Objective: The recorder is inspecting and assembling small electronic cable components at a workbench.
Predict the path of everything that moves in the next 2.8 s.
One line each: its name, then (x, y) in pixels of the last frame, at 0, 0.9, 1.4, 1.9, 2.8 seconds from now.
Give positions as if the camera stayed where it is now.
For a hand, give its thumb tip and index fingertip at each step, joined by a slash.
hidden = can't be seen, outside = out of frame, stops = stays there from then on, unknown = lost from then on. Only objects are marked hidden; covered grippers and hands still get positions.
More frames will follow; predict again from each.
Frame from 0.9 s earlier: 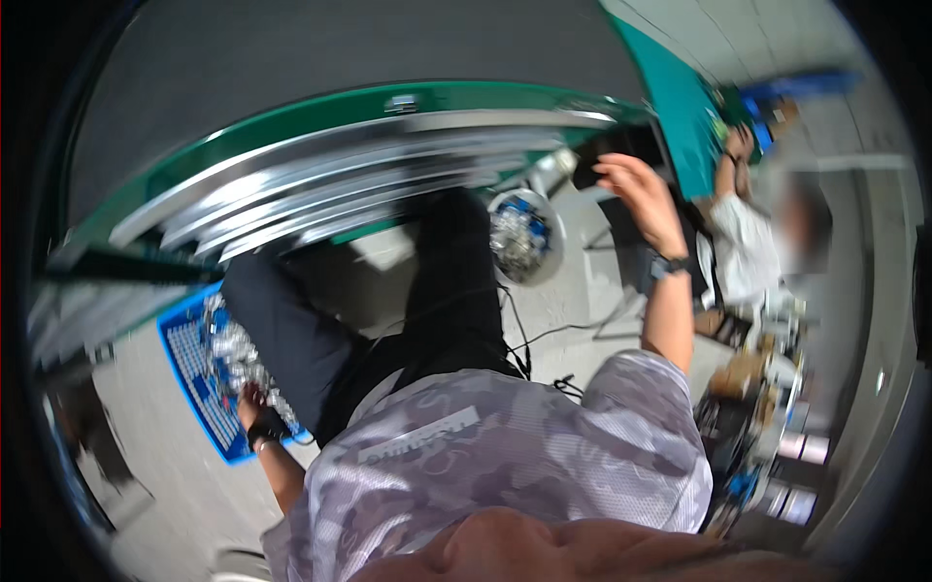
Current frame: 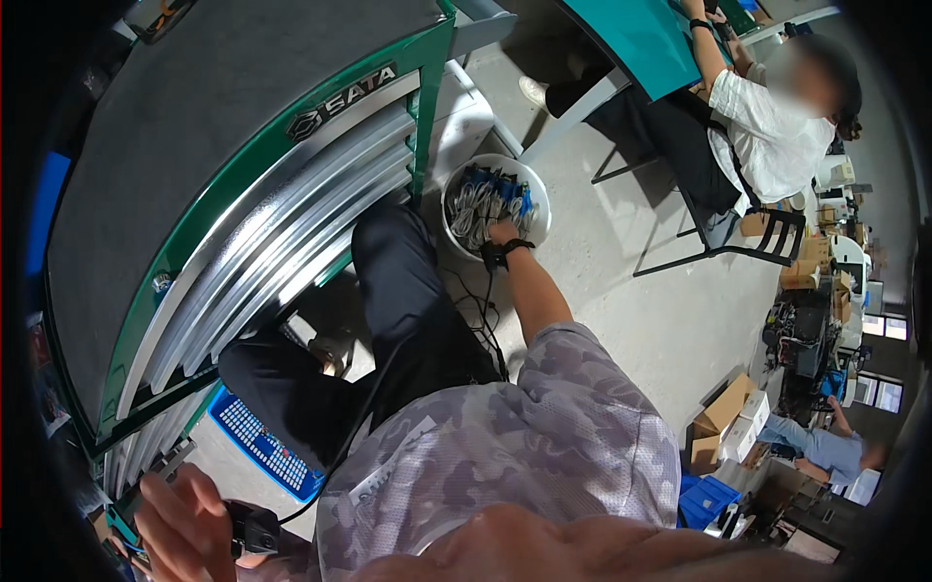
coiled silver cable with blue connector: (501, 207) (546, 29) hidden (105, 90) (94, 107)
left hand: (183, 575)/(169, 540) (230, 440)/(224, 370) unknown
right hand: (487, 230)/(494, 230) (537, 130)/(505, 86) (116, 173)/(117, 150) unknown

